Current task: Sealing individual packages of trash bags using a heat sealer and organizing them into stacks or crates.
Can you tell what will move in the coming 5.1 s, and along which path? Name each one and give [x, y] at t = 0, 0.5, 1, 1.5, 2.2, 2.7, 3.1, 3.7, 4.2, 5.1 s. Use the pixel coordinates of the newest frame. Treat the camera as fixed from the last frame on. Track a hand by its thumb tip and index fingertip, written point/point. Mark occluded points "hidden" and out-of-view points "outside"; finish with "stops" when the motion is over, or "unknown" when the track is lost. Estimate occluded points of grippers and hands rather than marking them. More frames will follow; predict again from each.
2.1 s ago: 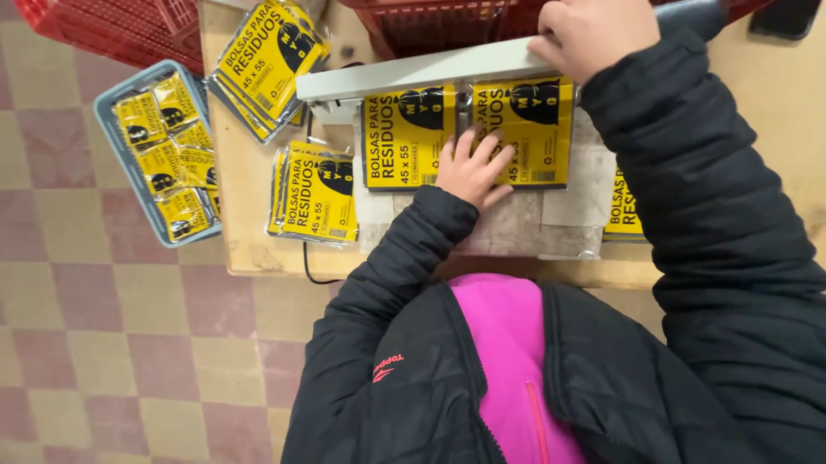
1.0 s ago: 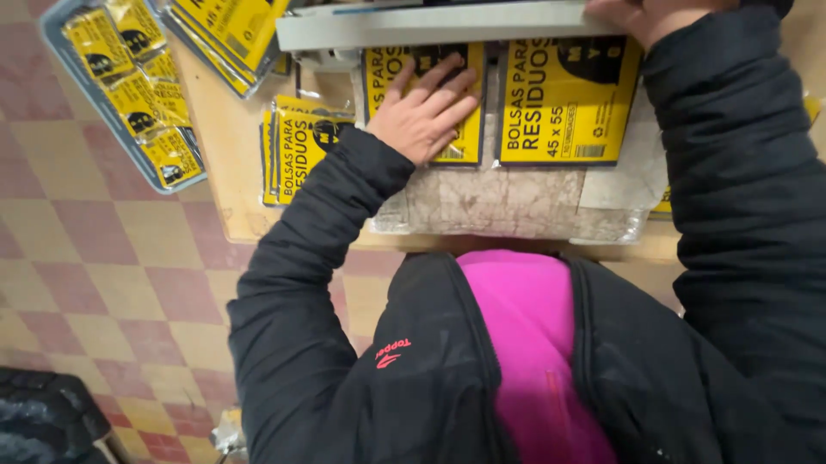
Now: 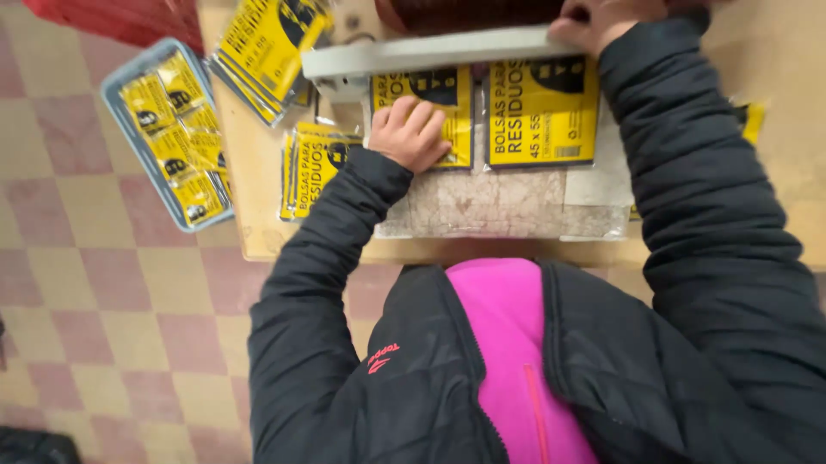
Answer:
yellow trash bag package: [422, 119] [440, 126] [455, 123] [442, 163] [523, 147] [523, 147] hidden hidden hidden hidden
yellow trash bag package: [542, 111] [542, 111] [583, 70] [583, 97] [568, 199] [544, 197] [520, 183] [502, 178] [505, 169] [704, 176]
yellow trash bag package: [323, 168] [323, 168] [323, 168] [323, 168] [323, 168] [323, 168] [323, 168] [323, 168] [323, 168] [343, 180]
left hand: [448, 142]/[447, 115] [442, 132]/[386, 109] [433, 130]/[415, 115] [418, 165]/[404, 148] [519, 176]/[509, 156] [512, 154]/[507, 154] [481, 152]/[476, 138] [483, 156]/[448, 135] [485, 138]/[459, 122] [333, 184]/[288, 171]

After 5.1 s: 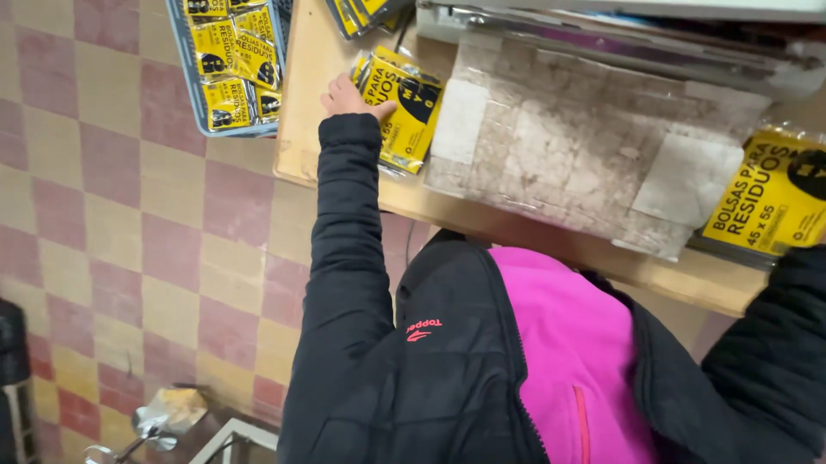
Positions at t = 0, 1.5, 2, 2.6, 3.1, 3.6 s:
grey heat sealer lever with black handle: [658, 8] [658, 8] [658, 8] [658, 8] [658, 8] [622, 13]
yellow trash bag package: hidden [508, 114] [507, 81] [507, 78] [516, 66] [502, 80]
yellow trash bag package: [400, 106] [624, 132] [611, 104] [604, 108] [641, 84] [641, 84]
left hand: [390, 106]/[347, 77] [473, 50]/[474, 51] [465, 15]/[446, 26] [465, 15]/[445, 25] [524, 86]/[514, 42] [550, 166]/[575, 118]
right hand: [781, 193]/[806, 180] [700, 78]/[696, 80] [694, 40]/[700, 37] [692, 48]/[710, 26] [783, 5]/[791, 16] [684, 6]/outside

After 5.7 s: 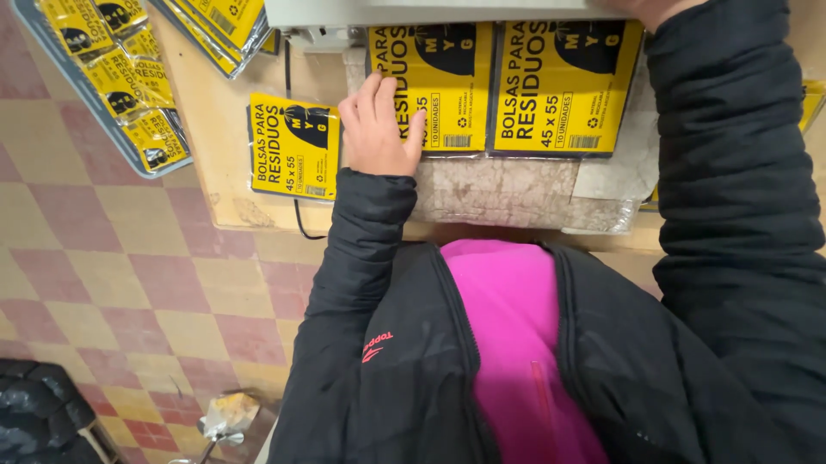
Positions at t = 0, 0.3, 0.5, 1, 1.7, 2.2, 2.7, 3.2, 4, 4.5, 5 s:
grey heat sealer lever with black handle: hidden hidden [530, 6] [568, 36] stops
yellow trash bag package: [432, 88] [432, 88] [432, 88] [465, 112] [477, 147] [703, 147] [693, 124] hidden hidden hidden hidden
yellow trash bag package: [565, 85] [565, 85] [565, 85] [589, 79] [751, 157] hidden hidden hidden hidden hidden hidden
stack of yellow trash bag packages: [810, 110] [810, 110] [810, 110] [810, 110] [810, 110] [810, 110] [645, 123] [633, 138] [747, 173] [795, 160] outside
left hand: [419, 113]/[390, 77] [430, 107]/[365, 60] [435, 95]/[365, 62] [436, 100]/[406, 80] [438, 128]/[421, 122] [665, 148]/[655, 98] [642, 120]/[645, 79] [634, 197]/[614, 191] [794, 234]/[810, 142] outside outside

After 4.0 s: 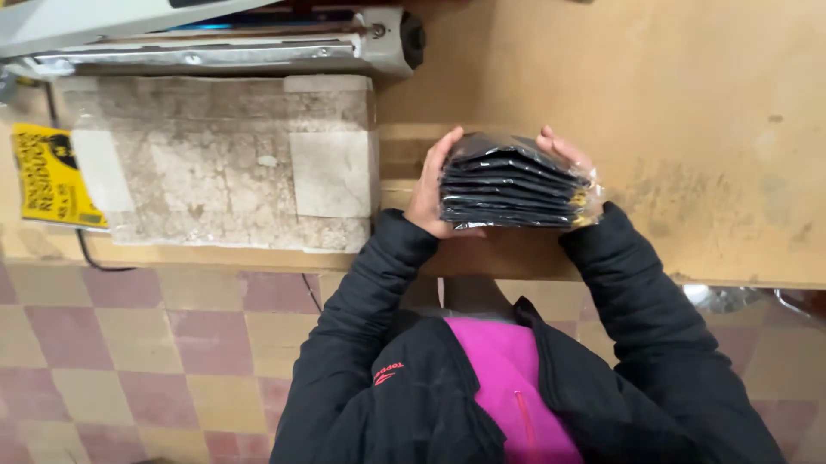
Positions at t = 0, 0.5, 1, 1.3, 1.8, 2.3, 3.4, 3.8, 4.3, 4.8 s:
stack of yellow trash bag packages: [516, 183] [514, 161] [555, 139] [606, 145] [807, 166] [820, 145] [809, 142] [794, 142] [760, 127] [681, 23]
left hand: [488, 229]/[450, 135] [477, 191]/[465, 146] [503, 213]/[489, 128] [569, 171]/[579, 114] outside outside outside outside outside [737, 56]/[722, 44]
right hand: [560, 146]/[547, 132] [486, 186]/[483, 164] [533, 193]/[553, 158] [626, 200]/[604, 155] outside outside outside outside outside/[824, 68] outside

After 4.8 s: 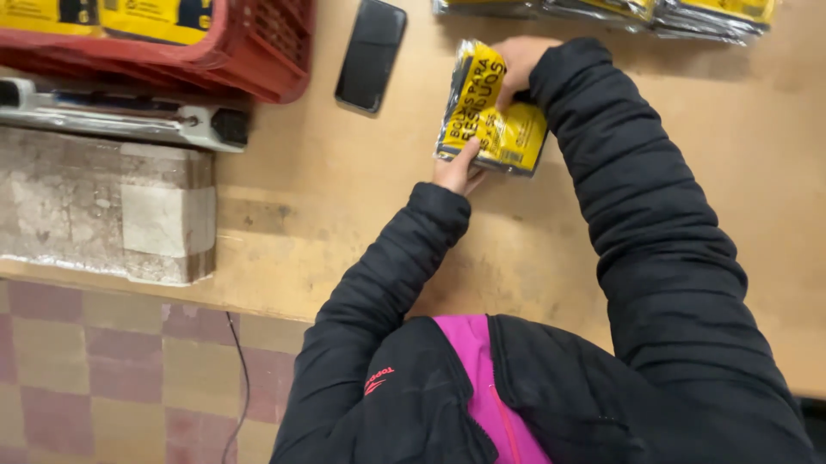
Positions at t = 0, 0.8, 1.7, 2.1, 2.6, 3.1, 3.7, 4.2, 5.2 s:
stack of yellow trash bag packages: [494, 113] [561, 40] stops
yellow trash bag package: hidden hidden hidden hidden [117, 206] [140, 208] outside outside outside
yellow trash bag package: hidden hidden outside outside outside [7, 183] [2, 207] outside outside
left hand: [477, 145]/[474, 135] [358, 210]/[367, 205] [11, 56]/outside outside [61, 215]/[26, 202] [89, 194]/[88, 196] [45, 182]/[28, 169] [31, 178]/[33, 169] outside
right hand: [501, 111]/[483, 85] [526, 82]/[534, 63] [117, 212]/[115, 204] [78, 195]/[82, 189] [67, 182]/[63, 168] [102, 171]/[109, 165] [113, 188]/[111, 180] [166, 181]/[174, 175] [44, 168]/[44, 173]

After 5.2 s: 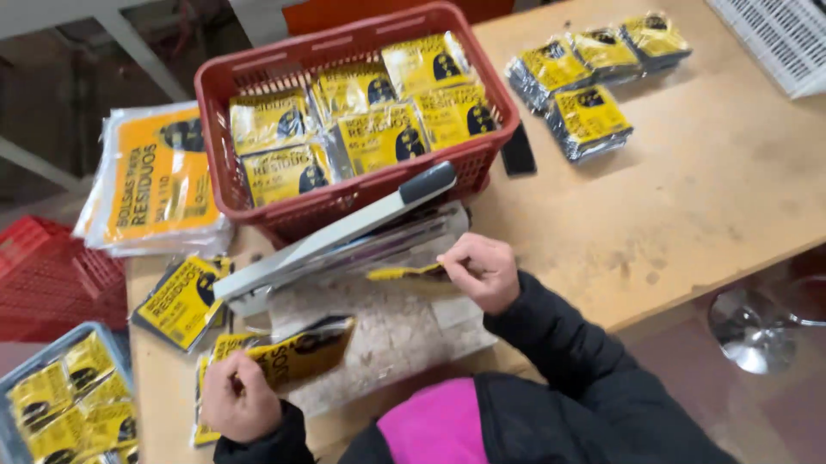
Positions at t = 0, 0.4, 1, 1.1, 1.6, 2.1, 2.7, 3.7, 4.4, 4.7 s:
grey heat sealer lever with black handle: [338, 233] [338, 233] [338, 233] [338, 233] [338, 233] [338, 233] [338, 233] [360, 263] [369, 260] [372, 259]
yellow trash bag package: [410, 275] [432, 303] [427, 291] [426, 292] [417, 285] stops
yellow trash bag package: [299, 352] [342, 333] [347, 317] [345, 318] [335, 312] [337, 317] [332, 318] [326, 323] [334, 316] [334, 316]
left hand: [243, 356]/[244, 355] [292, 302]/[290, 305] [291, 298]/[286, 302] [290, 297]/[285, 299] [377, 304]/[358, 274] [373, 310]/[357, 275] [417, 336]/[401, 294] [422, 345]/[405, 306] [431, 371]/[415, 330] [382, 342]/[369, 345]
right hand: [447, 261]/[450, 264] [441, 254]/[442, 253] [436, 239]/[438, 237] [438, 239]/[440, 237] [396, 304]/[387, 270] [384, 315]/[377, 276] [411, 307]/[409, 270] [383, 251]/[392, 235] [399, 251]/[403, 238] [399, 250]/[404, 238]

